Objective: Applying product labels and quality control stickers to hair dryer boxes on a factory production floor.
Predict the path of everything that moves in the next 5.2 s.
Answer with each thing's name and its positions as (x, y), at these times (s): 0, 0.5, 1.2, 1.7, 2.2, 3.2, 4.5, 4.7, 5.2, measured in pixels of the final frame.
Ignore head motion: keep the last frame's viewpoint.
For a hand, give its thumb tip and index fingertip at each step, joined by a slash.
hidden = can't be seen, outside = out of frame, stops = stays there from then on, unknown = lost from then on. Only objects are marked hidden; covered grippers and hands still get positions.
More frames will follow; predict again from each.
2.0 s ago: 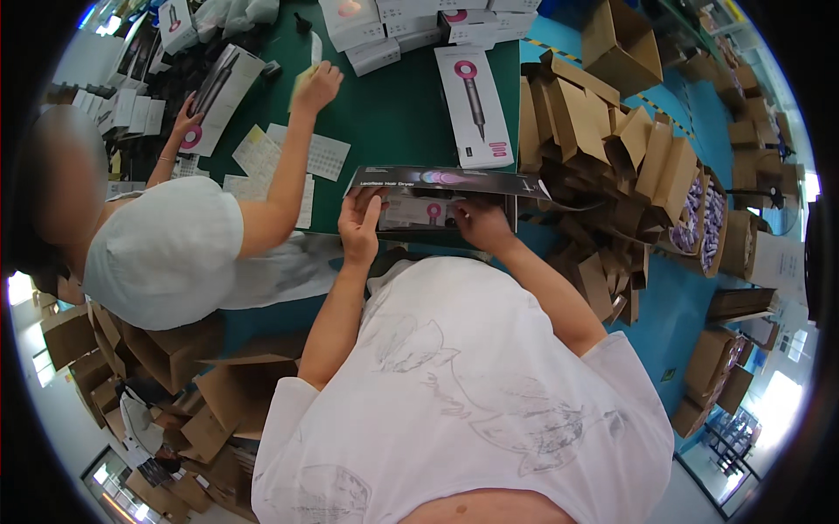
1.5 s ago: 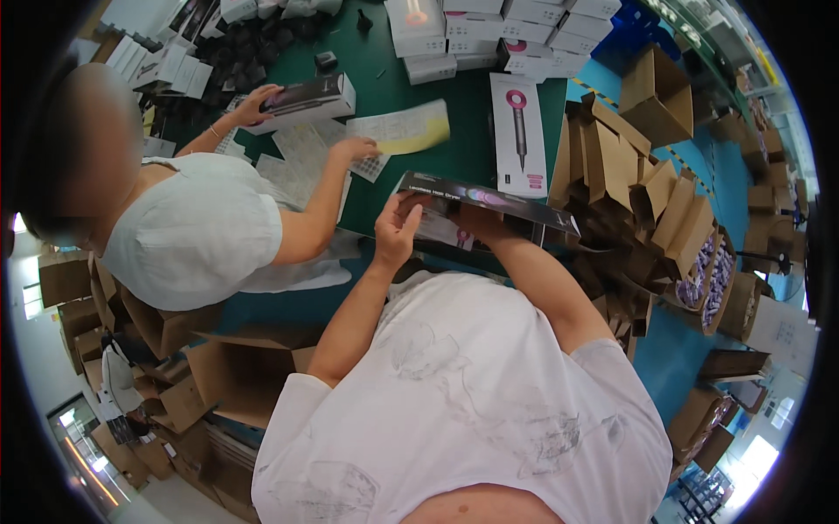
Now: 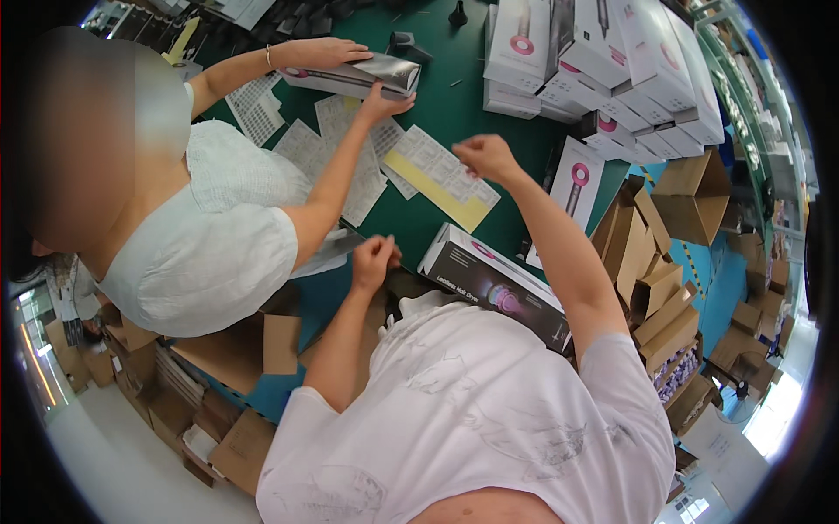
yellow-backed product label sheet: (440, 178) (436, 175) (475, 145) stops
sheet of round QC stickers: (392, 157) (392, 157) (392, 157) (404, 158) (440, 164) (507, 148) (445, 145) (436, 149) (436, 149)
left hand: (394, 244)/(396, 254) (416, 189)/(385, 189) (418, 186)/(388, 190) (417, 178)/(403, 193) (461, 191)/(458, 188) (521, 238)/(525, 220) (416, 176)/(409, 178) (385, 226)/(386, 244) (512, 306)/(516, 294)
right hand: (455, 149)/(461, 156) (472, 216)/(489, 183) (508, 188)/(526, 187) (481, 213)/(492, 205) (522, 210)/(528, 205) (539, 266)/(552, 260) (536, 365)/(564, 346) (559, 338)/(588, 319) (570, 322)/(608, 302)

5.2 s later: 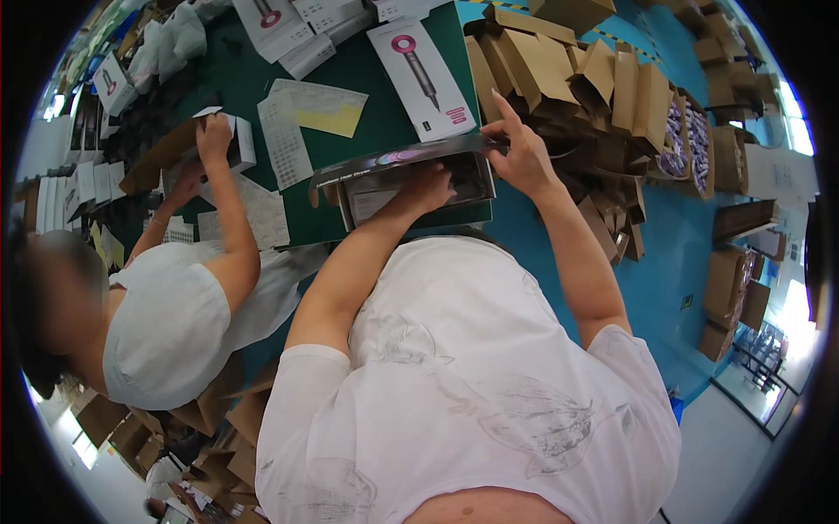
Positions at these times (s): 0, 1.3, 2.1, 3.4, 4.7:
left hand: (453, 189)/(449, 177) (419, 197)/(409, 189) (428, 194)/(420, 184) (423, 188)/(418, 178) (385, 174)/(382, 174)
right hand: (490, 149)/(495, 96) (449, 190)/(449, 193) (432, 182)/(434, 173) (427, 184)/(433, 164) (398, 206)/(403, 199)

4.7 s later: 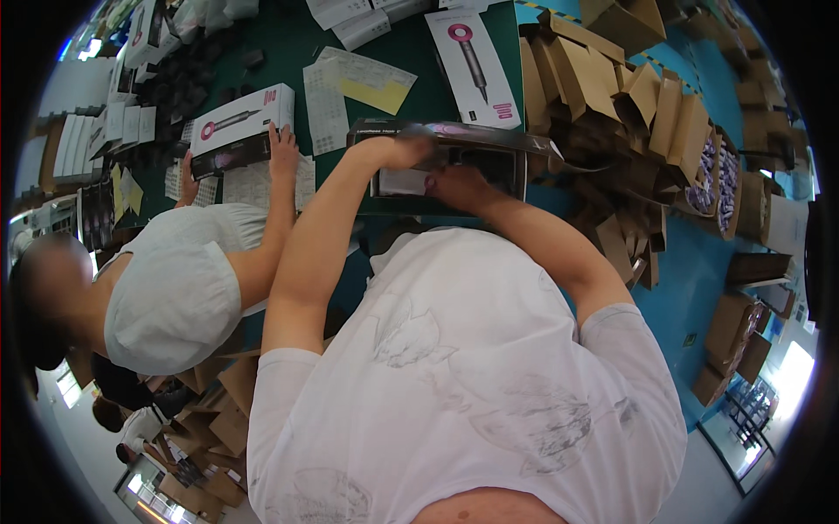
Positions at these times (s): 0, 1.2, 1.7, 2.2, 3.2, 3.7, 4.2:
white and black hair dryer box: (446, 160) (449, 159) (456, 166) (455, 160) (448, 182) (452, 165) (448, 178)
left hand: (425, 154)/(422, 154) (413, 146)/(406, 135) (424, 157)/(417, 137) (429, 146)/(428, 140) (372, 198)/(344, 175) (370, 178)/(353, 147) (381, 232)/(380, 197)
right hand: (433, 189)/(438, 183) (472, 178)/(472, 163) (548, 182)/(566, 167) (543, 153)/(549, 139) (528, 195)/(537, 176) (541, 167)/(546, 139) (532, 227)/(529, 195)

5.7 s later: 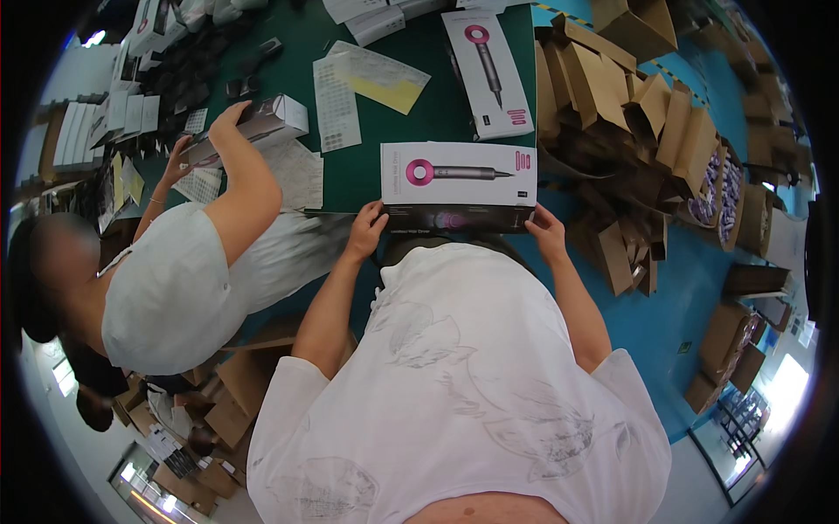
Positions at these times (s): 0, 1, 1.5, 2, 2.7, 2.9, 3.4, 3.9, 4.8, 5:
white and black hair dryer box: (459, 186) (459, 175) (461, 165) (477, 173) (483, 158) (489, 175) (485, 151) (494, 137) (491, 160) (491, 160)
yellow-backed product label sheet: (381, 77) (381, 77) (381, 77) (381, 77) (381, 77) (381, 77) (381, 77) (376, 70) (410, 8) (415, 0)
left hand: (385, 216)/(383, 200) (396, 216)/(389, 192) (384, 167)/(368, 148) (395, 165)/(404, 157) (436, 157)/(444, 148) (438, 158)/(445, 148) (420, 134)/(412, 122) (400, 100)/(397, 90) (453, 82)/(466, 45) (496, 92)/(480, 24)
right hand: (524, 223)/(532, 201) (527, 207)/(535, 169) (538, 177)/(542, 161) (526, 211)/(529, 176) (502, 192)/(497, 159) (505, 201)/(504, 160) (515, 198)/(502, 170) (524, 201)/(536, 184) (492, 51)/(496, 26) (508, 25)/outside

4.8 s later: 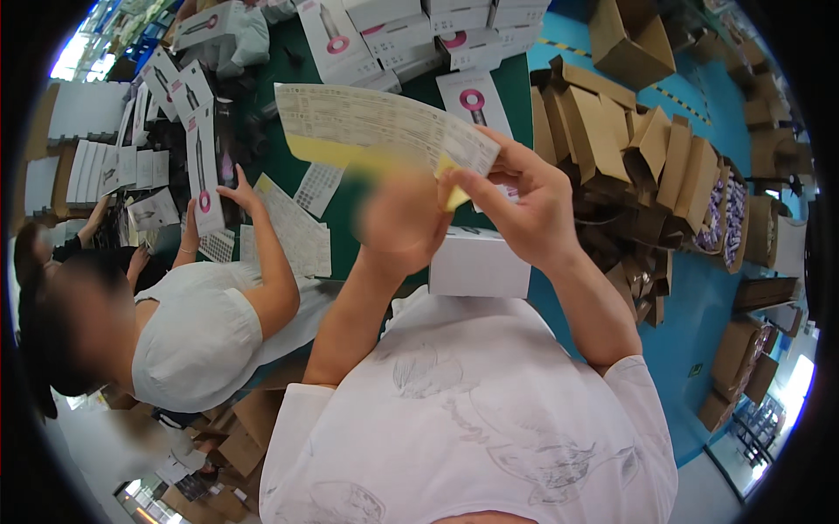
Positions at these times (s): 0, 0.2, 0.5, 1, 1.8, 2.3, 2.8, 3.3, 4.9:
yellow-backed product label sheet: (387, 138) (383, 160) (440, 252) (272, 148) (389, 266) (378, 256) (372, 217) (381, 234) (392, 239)
left hand: (438, 197)/(446, 167) (469, 240)/(449, 183) (445, 224)/(429, 160) (210, 216)/(201, 175) (375, 279)/(344, 229) (384, 270)/(345, 233) (373, 246)/(329, 198) (381, 272)/(319, 214) (414, 280)/(384, 263)
right hand: (472, 176)/(478, 136) (486, 154)/(487, 112) (485, 214)/(495, 129) (474, 246)/(520, 201) (450, 274)/(457, 276) (446, 238)/(447, 244) (440, 228)/(437, 228) (435, 236)/(447, 233) (459, 248)/(465, 255)

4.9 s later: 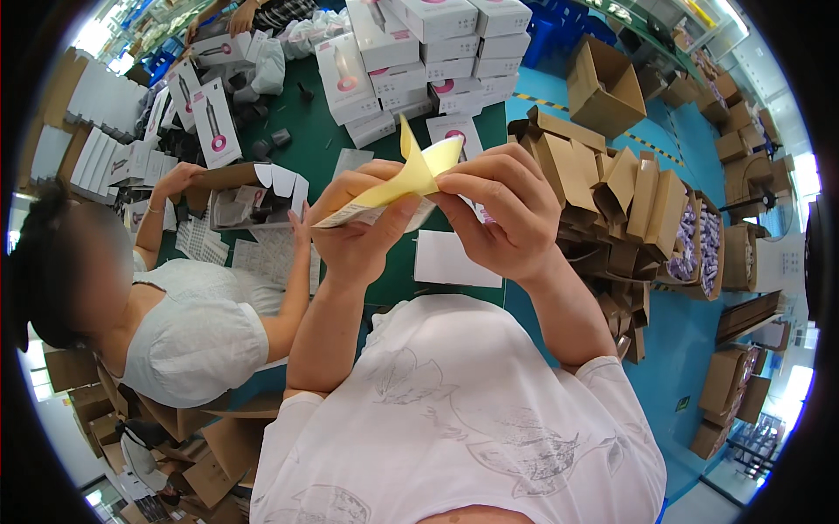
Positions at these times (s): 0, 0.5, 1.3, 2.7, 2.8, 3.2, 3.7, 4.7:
yellow-backed product label sheet: (397, 179) (385, 173) (384, 161) (405, 172) stops
printed product label: hidden hidden (421, 198) (475, 252) (478, 253) (471, 260) (462, 262) (460, 257)
left hand: (411, 208)/(391, 193) (393, 183)/(379, 171) (357, 151)/(356, 142) (366, 207)/(368, 203) (399, 247)/(384, 202) (454, 287)/(433, 204) stops
right hand: (443, 193)/(447, 181) (440, 185)/(442, 167) (441, 192)/(447, 182) (484, 239)/(483, 232) (484, 240)/(483, 232) (468, 251)/(465, 243) (458, 255)/(455, 247) (454, 254)/(453, 244)

